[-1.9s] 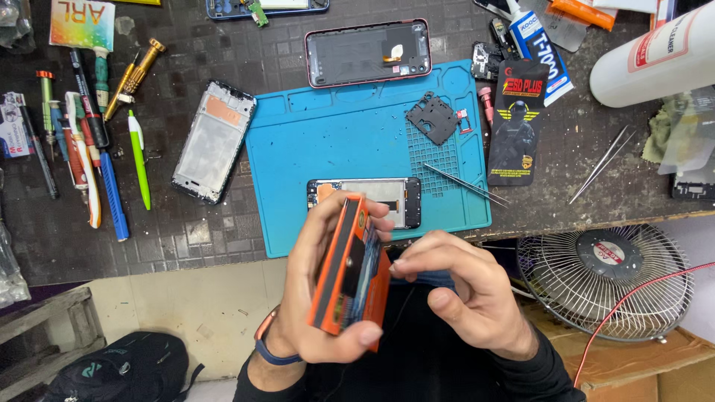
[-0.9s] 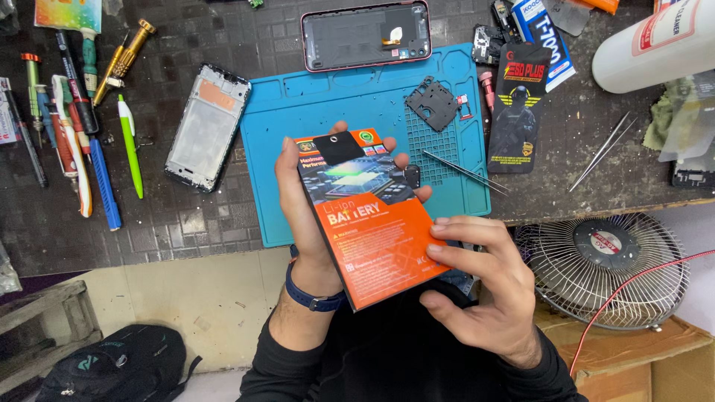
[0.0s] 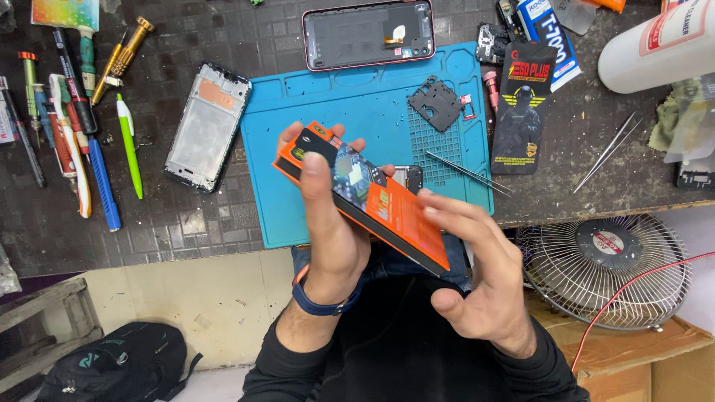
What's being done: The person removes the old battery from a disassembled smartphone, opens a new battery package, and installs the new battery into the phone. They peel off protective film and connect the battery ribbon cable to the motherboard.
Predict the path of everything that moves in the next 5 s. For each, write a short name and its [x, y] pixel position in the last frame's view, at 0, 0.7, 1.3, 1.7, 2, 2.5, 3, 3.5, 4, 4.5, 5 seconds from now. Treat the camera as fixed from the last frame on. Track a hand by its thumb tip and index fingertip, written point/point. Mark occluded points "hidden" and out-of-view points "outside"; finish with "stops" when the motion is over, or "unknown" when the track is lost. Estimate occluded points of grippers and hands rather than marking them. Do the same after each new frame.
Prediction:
orange battery box: [363, 201] [405, 200] [385, 199] [350, 215] [344, 228] [349, 229] [343, 233] [345, 238] [339, 226] [342, 224] [315, 223]
translucent battery sleeve with orange stripe: hidden hidden [435, 199] [395, 204] [391, 224] [387, 224] [383, 224] [380, 227] [374, 218] [380, 210] [431, 214]
new yellow-edged battery with white label: hidden hidden [438, 206] [396, 208] [392, 227] [387, 227] [384, 227] [381, 230] [374, 221] [382, 214] [428, 222]
left hand: [313, 163]/[315, 125] [409, 220]/[349, 126] [319, 219]/[345, 184] [303, 251]/[329, 206] [294, 284]/[321, 220] [304, 277]/[336, 220] [305, 285]/[332, 216] [311, 285]/[331, 211] [304, 285]/[332, 227] [301, 279]/[330, 238] [267, 270]/[291, 224]
right hand: [430, 285]/[434, 209] [449, 268]/[423, 201] [499, 220]/[460, 184] [420, 219]/[421, 188] [414, 214]/[413, 186] [404, 204]/[409, 195] [407, 207]/[413, 195] [402, 200]/[406, 195] [384, 215]/[392, 180] [393, 194]/[401, 187] [422, 193]/[421, 180]

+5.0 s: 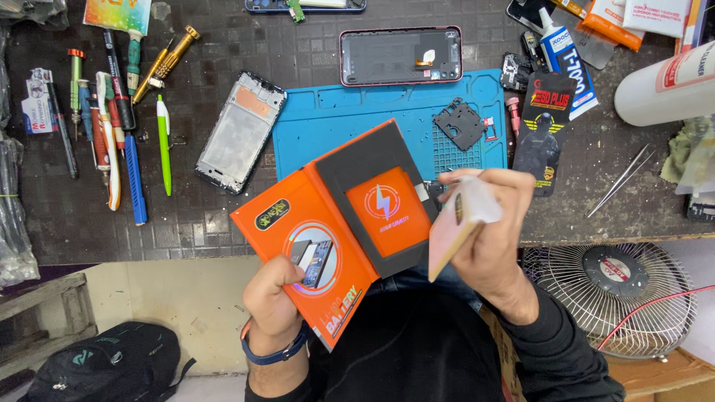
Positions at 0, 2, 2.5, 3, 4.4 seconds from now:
orange battery box: [341, 227] [213, 219] [282, 207] [369, 214] [281, 121]
translucent battery sleeve with orange stripe: [460, 223] [515, 144] stops
new yellow-edged battery with white label: [456, 231] [516, 151] stops
old wrinkled yellow-edged battery: hidden hidden [300, 196] [393, 220] hidden
left hand: [293, 269]/[317, 226] [135, 255]/[167, 203] [231, 220]/[257, 179] [331, 237]/[319, 183] [271, 149]/[259, 119]
right hand: [452, 203]/[455, 190] [174, 26]/outside [319, 208]/[332, 181] [432, 219]/[433, 184] [498, 233]/[499, 212]

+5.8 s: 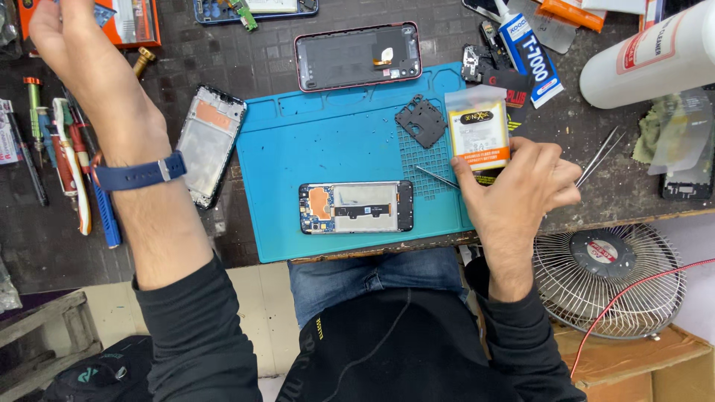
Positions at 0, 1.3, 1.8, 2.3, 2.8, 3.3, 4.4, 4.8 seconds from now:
orange battery box: [101, 20] [87, 52] [87, 52] [87, 52] hidden hidden hidden hidden
translucent battery sleeve with orange stripe: [478, 128] [410, 228] [416, 220] [464, 195] [559, 161] [504, 116] stops
new yellow-edged battery with white label: [479, 134] [408, 228] [412, 222] [403, 221] [385, 219] [387, 234] [385, 228] [366, 221]
left hand: outside [381, 221]/[387, 207] [394, 232]/[399, 204] [392, 229]/[387, 201] [369, 229]/[363, 203] [376, 236]/[372, 203] [305, 240]/[270, 210] [309, 235]/[268, 203]
right hand: [455, 166]/[512, 145] [441, 215]/[450, 219] [452, 214]/[463, 218] [560, 198]/[575, 179] [567, 150]/[575, 157] [463, 194]/[487, 163] [372, 248]/[400, 200] [376, 237]/[372, 191]

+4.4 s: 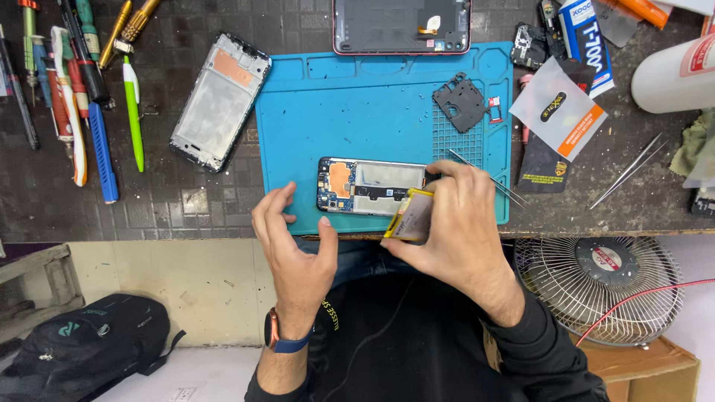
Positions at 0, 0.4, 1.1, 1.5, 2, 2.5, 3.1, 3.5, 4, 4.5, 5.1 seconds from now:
new yellow-edged battery with white label: [411, 217] [391, 207] [417, 205] [481, 197] [413, 197] [401, 192] stops
opened smartphone with exposed motherboard: [374, 186] [374, 186] [378, 178] [385, 173] stops
left hand: [324, 220]/[291, 184] [328, 215]/[288, 176] [356, 206]/[369, 138] [355, 160]/[394, 125] [360, 156]/[405, 127] [378, 181]/[409, 128] [346, 147]/[406, 126] [342, 147]/[405, 126] [341, 146]/[403, 126] [342, 147]/[403, 126] [368, 155]/[406, 129]
right hand: [394, 236]/[432, 188] [399, 224]/[402, 175] [380, 237]/[416, 184] [470, 202]/[477, 182] [427, 208]/[437, 190] [413, 205]/[431, 172] [416, 204]/[434, 179] [415, 201]/[427, 173] stops

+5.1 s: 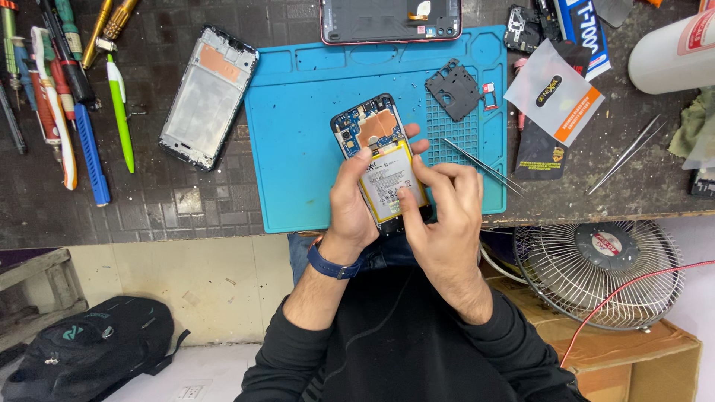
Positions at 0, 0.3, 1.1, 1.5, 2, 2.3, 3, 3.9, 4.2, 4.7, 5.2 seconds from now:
new yellow-edged battery with white label: [393, 183] [389, 182] [411, 205] [412, 205] [415, 208] [416, 207] [417, 203] [443, 275] [437, 280] [427, 289] [443, 268]
opened smartphone with exposed motherboard: [382, 163] [380, 161] [407, 181] [409, 183] [412, 184] [413, 184] [413, 182] [442, 255] [445, 263] [429, 262] [437, 266]
left hand: [359, 147]/[397, 119] [383, 154]/[399, 120] [410, 192]/[423, 163] [414, 195]/[421, 164] [416, 195]/[421, 166] [422, 193]/[426, 166] [426, 198]/[433, 161] [455, 276]/[444, 210] [456, 281]/[442, 214] [446, 283]/[442, 222] [446, 282]/[453, 225]
right hand: [404, 191]/[419, 162] [402, 189]/[415, 158] [428, 178]/[434, 151] [429, 178]/[437, 160] [435, 178]/[443, 164] [428, 179]/[440, 164] [435, 185]/[459, 159] [453, 240]/[470, 225] [445, 255]/[466, 234] [443, 249]/[467, 242] [443, 258]/[472, 248]

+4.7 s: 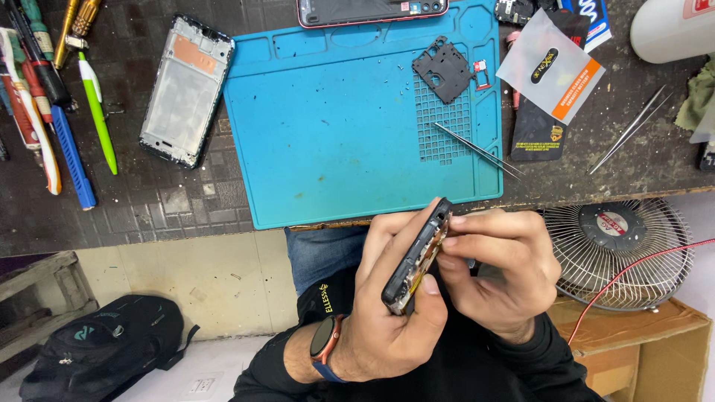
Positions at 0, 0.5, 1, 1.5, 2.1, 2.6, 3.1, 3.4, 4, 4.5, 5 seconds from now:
new yellow-edged battery with white label: [416, 285] [433, 263] hidden hidden [421, 274] [410, 278] [394, 284] [393, 294] [391, 305] [394, 275] [385, 273]
opened smartphone with exposed motherboard: [418, 257] [426, 260] [438, 289] [443, 288] [415, 261] [399, 252] [384, 257] [384, 268] [385, 279] [378, 247] [376, 242]
left hand: [434, 278]/[429, 214] [435, 277]/[440, 216] [441, 290]/[454, 234] [450, 294]/[462, 236] [433, 272]/[438, 226] [418, 259]/[428, 230] [384, 242]/[404, 229] [380, 254]/[396, 241] [386, 263]/[402, 254] [371, 236]/[399, 209] [358, 256]/[389, 200]
right hand: [433, 242]/[457, 234] [434, 252]/[463, 239] [465, 273]/[476, 232] [465, 270]/[479, 239] [447, 250]/[459, 237] [440, 242]/[451, 224] [441, 290]/[444, 253] [434, 312]/[438, 280] [431, 310]/[436, 284] [421, 262]/[451, 242] [408, 237]/[406, 218]

